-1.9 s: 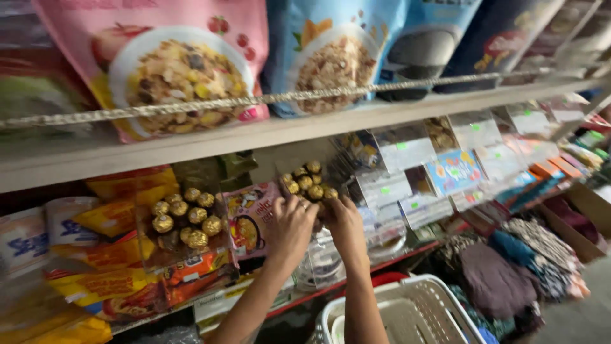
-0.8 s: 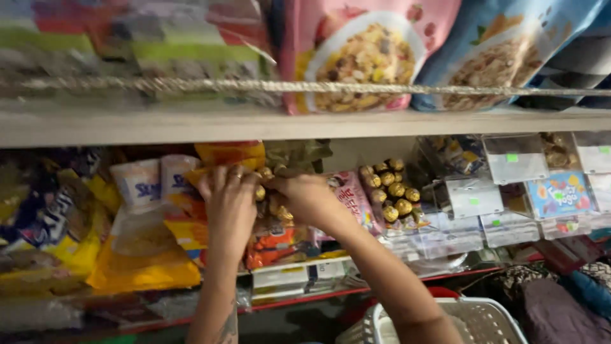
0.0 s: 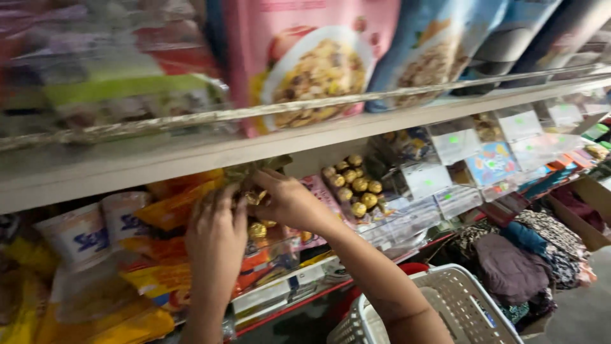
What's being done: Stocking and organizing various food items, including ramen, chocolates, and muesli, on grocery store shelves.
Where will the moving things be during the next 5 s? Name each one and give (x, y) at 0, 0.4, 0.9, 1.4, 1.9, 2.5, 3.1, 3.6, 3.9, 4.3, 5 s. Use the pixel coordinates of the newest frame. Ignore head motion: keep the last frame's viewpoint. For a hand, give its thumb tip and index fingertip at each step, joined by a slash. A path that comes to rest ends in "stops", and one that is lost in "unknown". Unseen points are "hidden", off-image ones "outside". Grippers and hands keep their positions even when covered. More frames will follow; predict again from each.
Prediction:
gold foil-wrapped chocolate balls: (254, 196) (370, 160) (357, 158) (359, 160) hidden hidden hidden hidden hidden hidden hidden
gold foil-wrapped chocolate balls: hidden hidden hidden hidden hidden hidden (309, 172) (348, 149) (336, 157) hidden hidden
left hand: (243, 197)/(233, 179) (360, 182)/(366, 159) (360, 179)/(361, 175) (364, 183)/(367, 176) (212, 207)/(216, 189) (214, 208)/(217, 189) (298, 173)/(291, 171) (339, 167)/(339, 149) (330, 171)/(329, 159) (324, 178)/(318, 162) (225, 215)/(225, 200)
right hand: (251, 209)/(248, 183) (369, 172)/(364, 153) (369, 170)/(362, 158) (370, 169)/(360, 160) (254, 206)/(246, 203) (233, 240)/(226, 224) (316, 184)/(307, 161) (346, 160)/(346, 144) (334, 160)/(334, 149) (331, 163)/(333, 152) (258, 232)/(231, 236)

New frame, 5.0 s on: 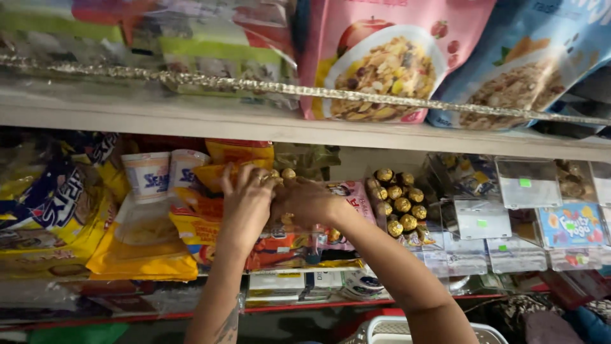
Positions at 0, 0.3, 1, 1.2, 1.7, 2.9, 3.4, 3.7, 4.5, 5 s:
gold foil-wrapped chocolate balls: hidden hidden hidden hidden hidden hidden hidden hidden (379, 175) (409, 189)
left hand: (270, 195)/(274, 181) (270, 202)/(270, 165) (275, 183)/(280, 171) (277, 179)/(278, 170) (343, 171)/(338, 163) (397, 181)/(401, 165) (266, 187)/(272, 173) (265, 185)/(266, 171) (369, 174)/(362, 158) (395, 194)/(401, 177)
right hand: (295, 219)/(270, 216) (279, 210)/(268, 200) (266, 218)/(265, 201) (268, 219)/(272, 201) (360, 183)/(362, 160) (402, 169)/(408, 163) (289, 189)/(293, 181) (274, 197)/(279, 180) (377, 188)/(378, 165) (407, 200)/(412, 180)

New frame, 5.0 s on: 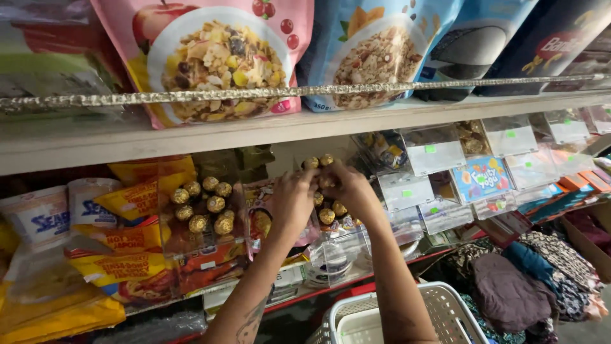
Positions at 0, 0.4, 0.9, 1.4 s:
left hand: (313, 187)/(315, 170) (312, 190)/(314, 178) (188, 190)/(187, 175) (161, 202)/(155, 178)
right hand: (324, 191)/(325, 170) (322, 191)/(323, 181) (271, 190)/(267, 171) (183, 208)/(179, 188)

